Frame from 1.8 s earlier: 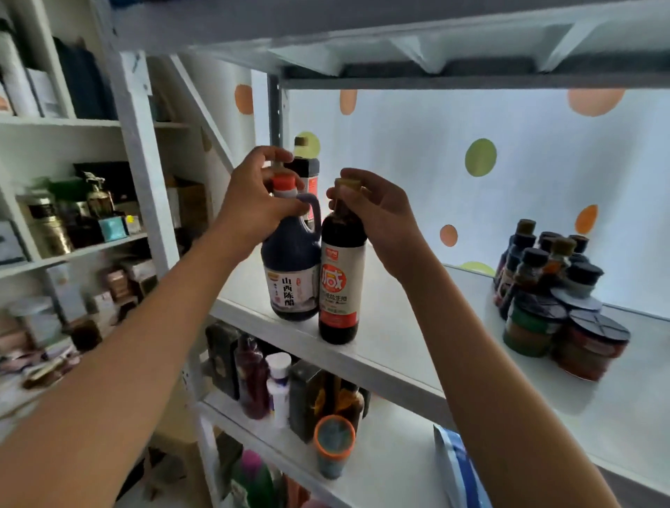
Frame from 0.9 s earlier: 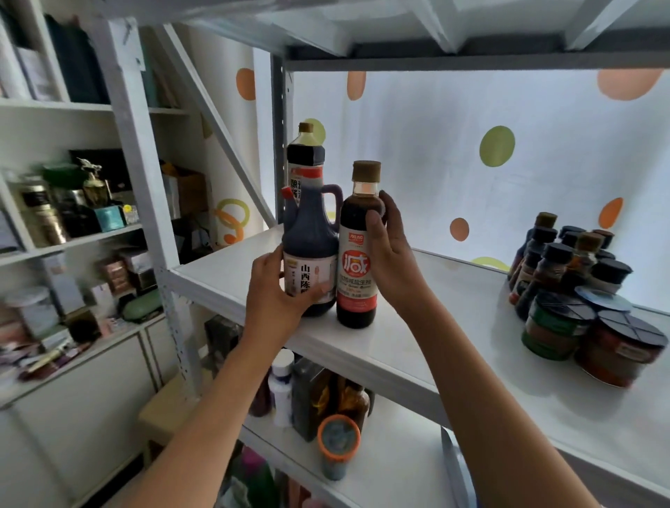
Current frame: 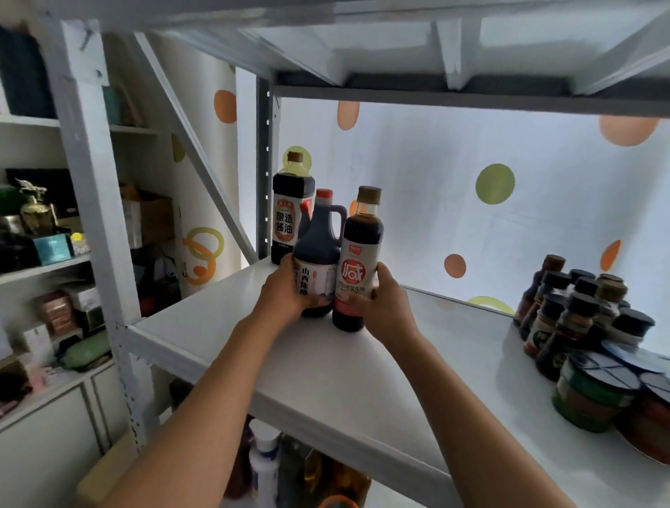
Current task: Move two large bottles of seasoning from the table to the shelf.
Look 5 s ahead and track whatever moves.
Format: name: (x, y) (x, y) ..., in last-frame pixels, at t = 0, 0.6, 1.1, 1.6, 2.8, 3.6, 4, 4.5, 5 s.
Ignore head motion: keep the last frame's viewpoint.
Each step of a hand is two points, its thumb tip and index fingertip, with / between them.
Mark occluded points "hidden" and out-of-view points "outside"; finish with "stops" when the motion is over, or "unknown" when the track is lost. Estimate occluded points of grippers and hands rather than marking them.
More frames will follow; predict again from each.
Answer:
red-capped vinegar jug: (317, 257) (323, 232) stops
soy sauce bottle with red and white label: (358, 262) (355, 235) stops
left hand: (336, 295)/(303, 254) (339, 265)/(314, 235) (331, 261)/(305, 232) (318, 288)/(307, 285) outside unknown
right hand: (342, 295)/(362, 268) (342, 260)/(359, 243) (345, 255)/(358, 239) (360, 290)/(367, 274) outside unknown

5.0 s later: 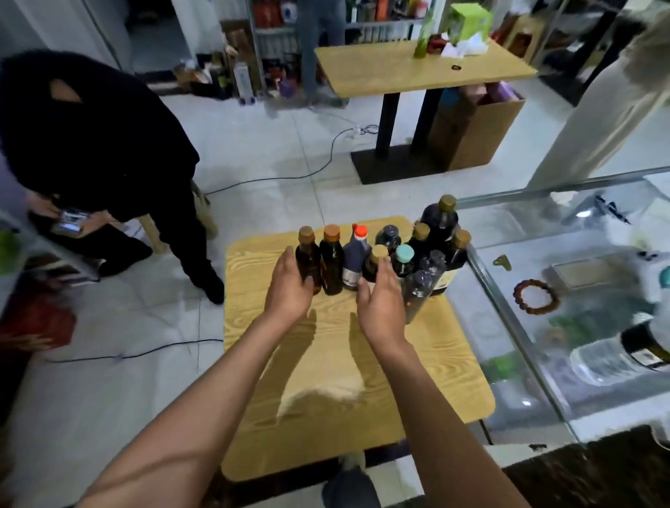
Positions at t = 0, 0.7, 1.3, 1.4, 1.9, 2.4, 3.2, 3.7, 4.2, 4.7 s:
amber sesame oil bottle: (308, 260) (306, 263) (294, 306) (294, 330) (324, 453) outside hidden hidden hidden hidden
dark bottle with red and yellow label: (331, 261) (328, 254) (319, 310) (321, 331) (363, 468) outside hidden hidden hidden hidden
left hand: (308, 275)/(286, 245) (309, 254)/(306, 237) (293, 295)/(283, 290) (292, 310)/(280, 304) (346, 428)/(324, 418) outside unknown
right hand: (365, 277)/(384, 255) (325, 246)/(328, 226) (308, 312)/(314, 293) (306, 335)/(312, 314) (362, 462)/(380, 444) unknown

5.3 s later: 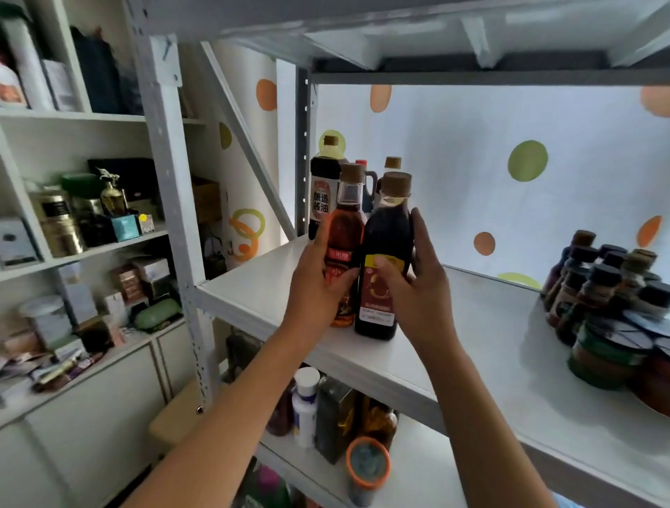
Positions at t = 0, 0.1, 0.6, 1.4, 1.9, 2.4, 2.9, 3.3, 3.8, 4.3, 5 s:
amber sesame oil bottle: (343, 246) (342, 245) (328, 234) (310, 198) (308, 195) (308, 202) stops
dark bottle with red and yellow label: (383, 260) (384, 260) (364, 242) (333, 205) stops
left hand: (357, 266)/(330, 214) (356, 283)/(325, 225) (338, 271)/(317, 241) (315, 228)/(304, 208) (313, 226)/(300, 204) (308, 274)/(298, 269) (298, 330)/(298, 305) (305, 445)/(290, 390) outside unknown
right hand: (384, 257)/(413, 207) (382, 292)/(419, 231) (363, 280)/(383, 236) (332, 232)/(344, 216) (333, 233)/(353, 216) (331, 270)/(341, 267) (323, 323)/(334, 301) (331, 427)/(334, 370) outside unknown

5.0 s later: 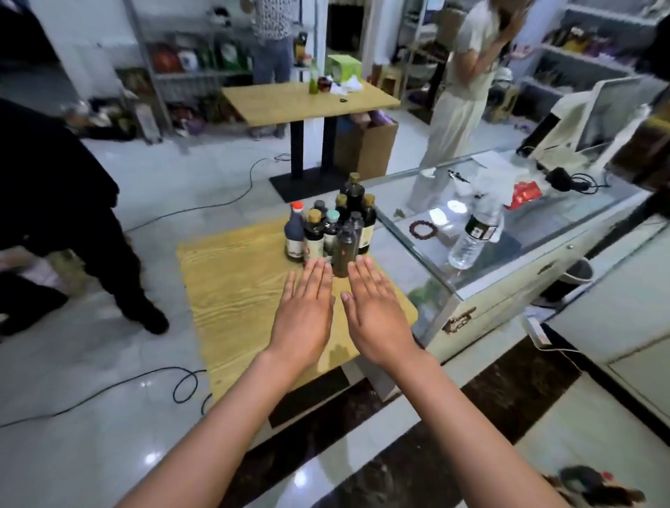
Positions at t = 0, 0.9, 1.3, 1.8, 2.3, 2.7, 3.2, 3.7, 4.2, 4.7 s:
soy sauce bottle with red and white label: (314, 236) (321, 217) (321, 223) (325, 231) (340, 275) (411, 325) outside hidden hidden hidden
dark bottle with gray cap: (344, 249) (345, 242) (339, 252) (346, 258) (376, 305) (451, 353) outside hidden hidden hidden
left hand: (332, 291)/(326, 257) (323, 227)/(308, 209) (321, 227)/(308, 208) (329, 244)/(321, 233) (351, 269)/(341, 261) (447, 311)/(433, 300) outside unknown
right hand: (345, 288)/(352, 257) (343, 236)/(349, 225) (334, 242)/(345, 231) (344, 252)/(350, 236) (374, 283)/(401, 277) (448, 337)/(479, 327) outside unknown

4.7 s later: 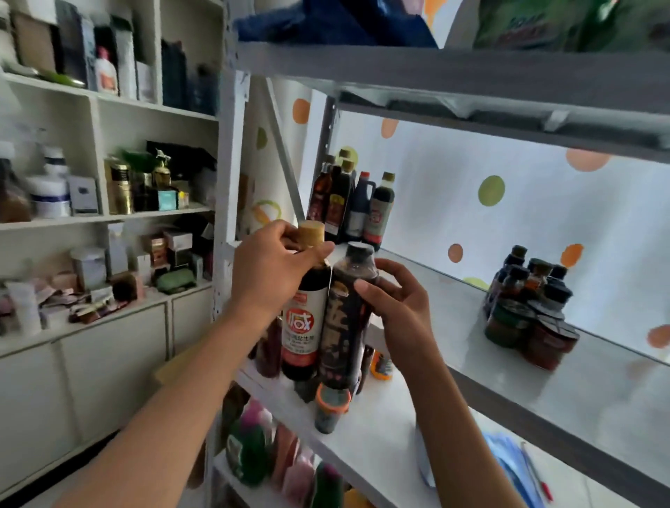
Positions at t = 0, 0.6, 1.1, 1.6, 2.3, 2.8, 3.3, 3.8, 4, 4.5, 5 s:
soy sauce bottle with red and white label: (305, 306) (342, 228) (343, 228) (342, 229) (312, 206) (309, 198) stops
dark bottle with gray cap: (347, 317) (371, 231) (368, 243) (368, 243) (360, 222) (358, 217) stops
left hand: (335, 243)/(306, 235) (371, 182)/(346, 182) (357, 220)/(340, 192) (345, 272)/(329, 244) (316, 240)/(303, 219) (311, 231)/(300, 212) (307, 232)/(294, 214) (303, 241)/(281, 219) (309, 251)/(296, 242) (321, 295)/(314, 278) (341, 417)/(335, 372)
right hand: (354, 286)/(366, 266) (380, 206)/(389, 198) (375, 225)/(380, 215) (357, 253)/(393, 208) (356, 231)/(367, 220) (354, 225)/(368, 213) (353, 226)/(371, 217) (359, 247)/(371, 232) (360, 262)/(360, 260) (354, 297)/(357, 293) (361, 405)/(357, 364)

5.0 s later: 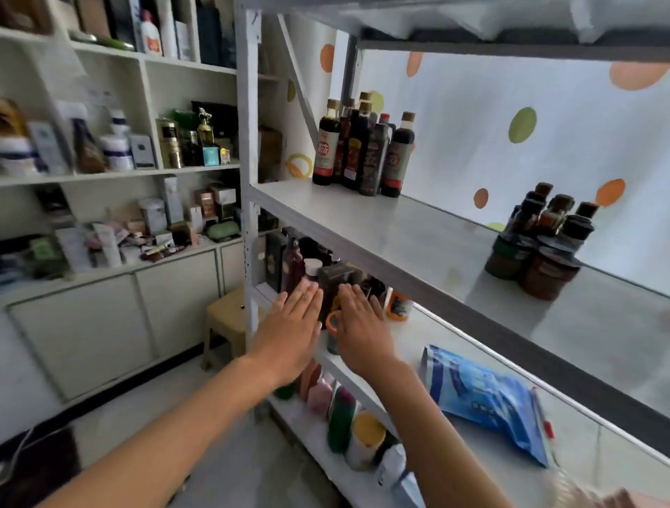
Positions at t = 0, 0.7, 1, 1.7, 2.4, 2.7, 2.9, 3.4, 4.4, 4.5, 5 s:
left hand: (321, 316)/(320, 281) outside unknown
right hand: (342, 311)/(344, 279) outside unknown

